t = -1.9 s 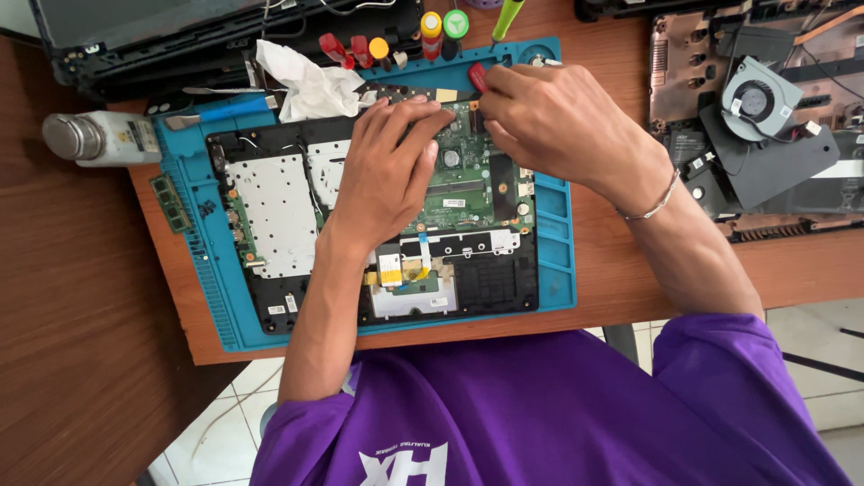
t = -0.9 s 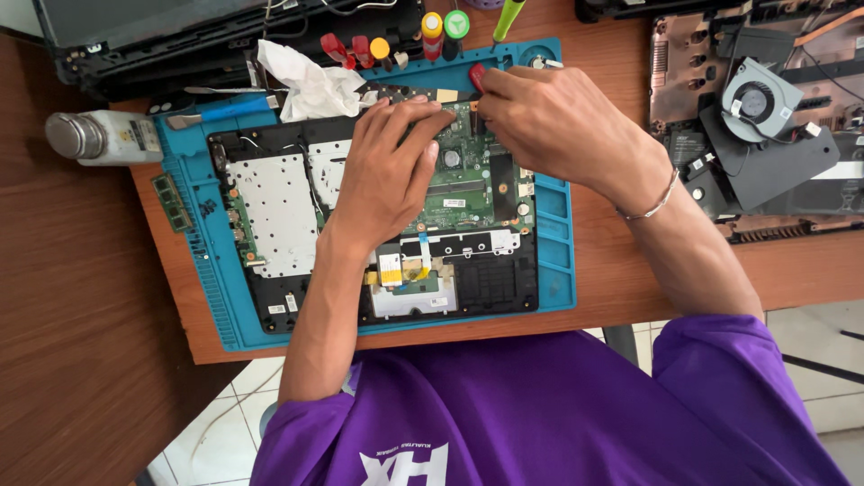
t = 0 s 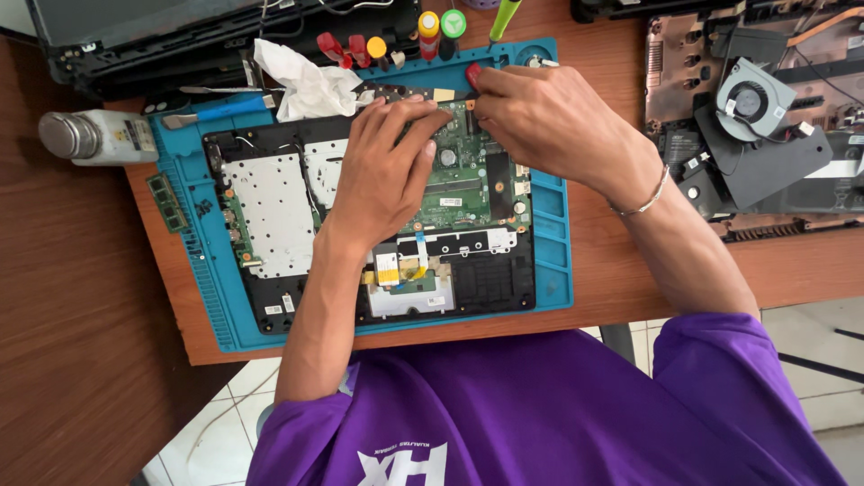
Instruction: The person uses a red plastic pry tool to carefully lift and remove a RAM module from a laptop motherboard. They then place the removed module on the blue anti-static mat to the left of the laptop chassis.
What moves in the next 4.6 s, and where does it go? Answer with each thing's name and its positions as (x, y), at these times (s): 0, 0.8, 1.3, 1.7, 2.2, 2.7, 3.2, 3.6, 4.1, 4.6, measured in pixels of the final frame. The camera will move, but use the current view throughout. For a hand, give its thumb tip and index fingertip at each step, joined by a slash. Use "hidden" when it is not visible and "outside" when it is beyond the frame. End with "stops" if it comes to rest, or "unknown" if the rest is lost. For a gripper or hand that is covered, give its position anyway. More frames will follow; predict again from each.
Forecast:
left hand: (429, 143)/(445, 118) (448, 159)/(455, 122) (450, 162)/(459, 127) (446, 156)/(461, 124) (431, 153)/(452, 120) (430, 167)/(460, 133) (421, 163)/(445, 118) (420, 164)/(450, 123) (426, 164)/(463, 130) (425, 163)/(463, 126)
right hand: (486, 121)/(496, 115) (487, 118)/(491, 114) (483, 120)/(491, 115) (480, 123)/(487, 114) (484, 120)/(487, 115) (488, 121)/(486, 113) (488, 121)/(491, 111) (490, 118)/(493, 107) (491, 111)/(492, 94) (491, 117)/(495, 94)

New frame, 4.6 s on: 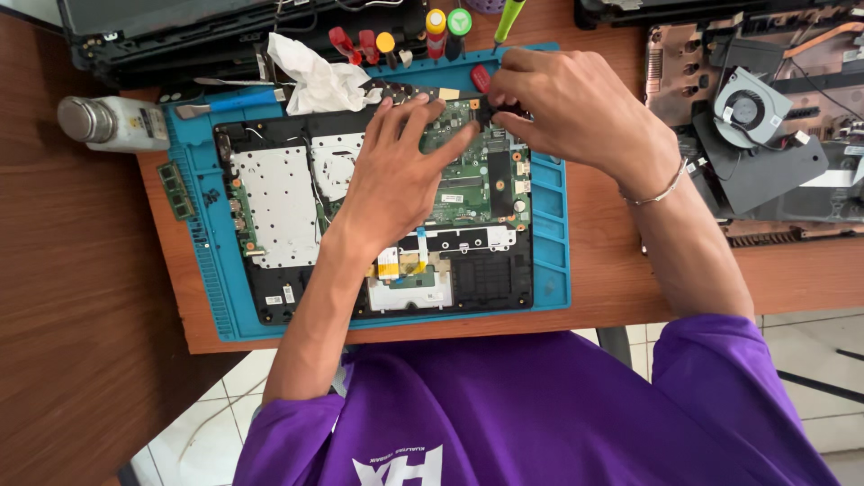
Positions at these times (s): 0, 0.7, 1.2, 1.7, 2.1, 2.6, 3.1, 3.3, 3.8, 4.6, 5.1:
green RAM module: (177, 190) (177, 190) (177, 190) (177, 190) (177, 190) (177, 190) (177, 190) (185, 187) (192, 191) (409, 226) (444, 220)
left hand: (433, 163)/(471, 128) (434, 166)/(472, 115) (437, 159)/(477, 120) (362, 219)/(358, 200) (306, 256)/(300, 243) (206, 264)/(201, 262) (187, 217)/(169, 220) (192, 213)/(170, 215) (174, 225)/(167, 216) (388, 239)/(382, 237) (414, 238)/(417, 229)
right hand: (498, 120)/(502, 98) (497, 117)/(500, 102) (523, 144)/(523, 116) (520, 192)/(520, 161) (498, 210)/(510, 168) (475, 200)/(477, 166) (365, 216)/(350, 190) (365, 213)/(351, 189) (386, 203)/(374, 181) (477, 224)/(474, 186) (478, 236)/(469, 204)

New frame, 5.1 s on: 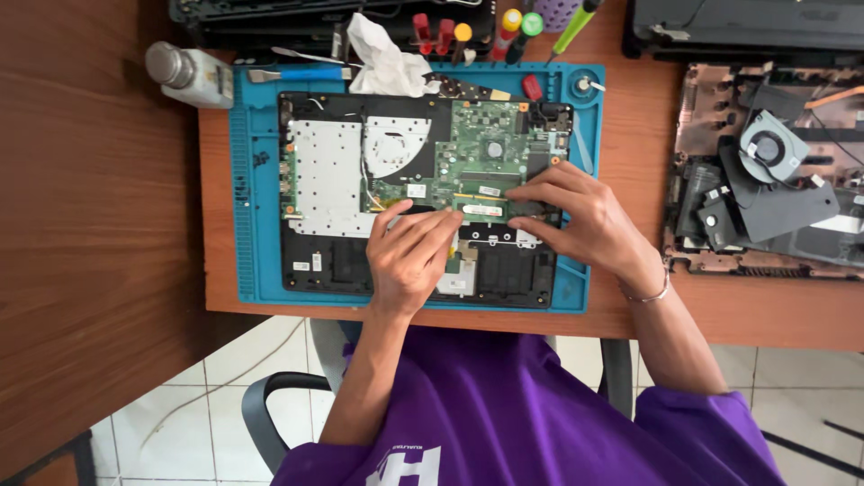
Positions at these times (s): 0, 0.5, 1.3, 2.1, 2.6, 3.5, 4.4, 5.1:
green RAM module: (481, 208) (487, 208) (488, 219) (490, 211) (489, 208) (483, 189) stops
left hand: (452, 219)/(460, 208) (468, 220)/(465, 217) (474, 226)/(465, 207) (470, 225)/(469, 211) (456, 222)/(477, 197) (475, 203)/(474, 196) (462, 202)/(466, 188) (465, 200)/(468, 184)
right hand: (513, 226)/(510, 194) (522, 214)/(521, 198) (498, 236)/(489, 192) (503, 206)/(496, 182) (516, 197)/(505, 177) (514, 211)/(519, 189) (517, 198)/(519, 188) (514, 205)/(516, 193)

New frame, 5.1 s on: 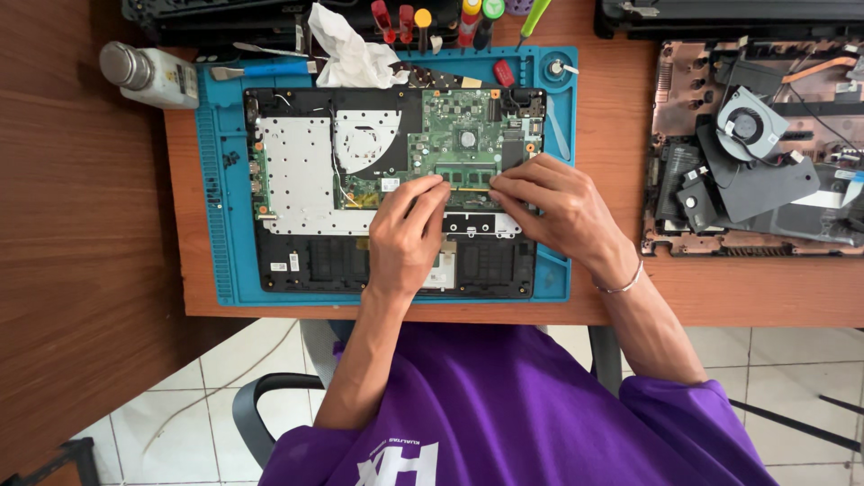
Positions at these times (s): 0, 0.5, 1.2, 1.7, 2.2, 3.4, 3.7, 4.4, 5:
green RAM module: (466, 177) (468, 177) (480, 196) (474, 182) (469, 179) stops
left hand: (446, 193)/(447, 177) (445, 198)/(446, 186) (476, 224)/(465, 190) (438, 195)/(447, 177) (453, 208)/(466, 189) (450, 194)/(449, 177) (443, 196)/(445, 180) stops
right hand: (496, 196)/(496, 184) (495, 196)/(495, 180) (492, 183)/(490, 170) (501, 185)/(499, 159) (486, 194)/(490, 164) (492, 194)/(492, 172) (495, 192)/(492, 175) stops

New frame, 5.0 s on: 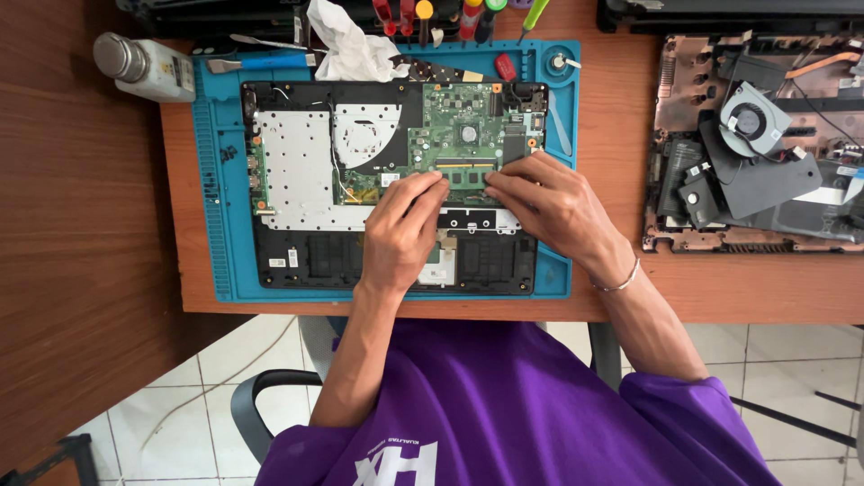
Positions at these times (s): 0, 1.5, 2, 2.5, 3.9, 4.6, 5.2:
green RAM module: (466, 177) (466, 178) (485, 198) (473, 194) (469, 186) (475, 188) (473, 174)
left hand: (440, 196)/(443, 181) (439, 194)/(444, 180) (466, 208)/(463, 205) (456, 197)/(455, 171) (446, 200)/(443, 190) (452, 200)/(451, 177) (453, 205)/(453, 182)
right hand: (492, 196)/(489, 178) (490, 200)/(491, 180) (495, 176)/(500, 165) (489, 199)/(482, 173) (498, 195)/(491, 178) (486, 191)/(497, 159) (491, 191)/(491, 148)

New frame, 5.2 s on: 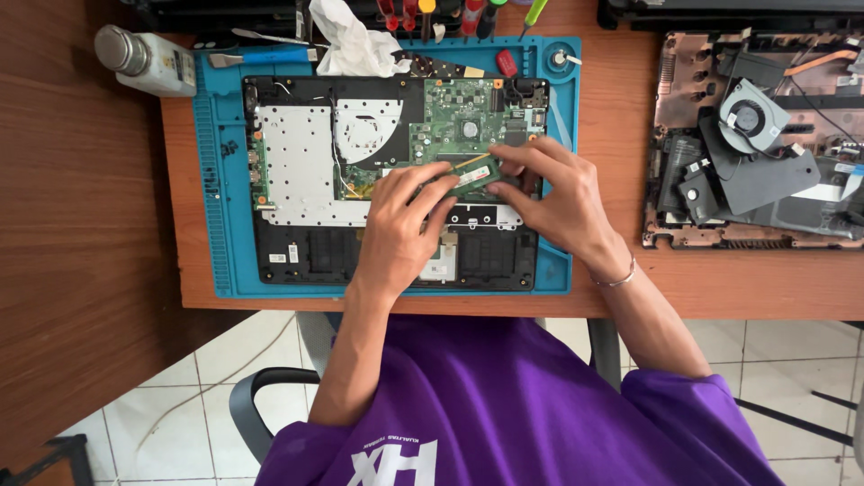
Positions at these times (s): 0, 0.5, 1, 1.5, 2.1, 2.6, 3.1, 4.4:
left hand: (453, 204)/(453, 181) (445, 199)/(454, 177) stops
right hand: (491, 190)/(491, 147) (498, 195)/(500, 152) (497, 196)/(497, 161) (497, 192)/(497, 168) (499, 187)/(498, 174) stops

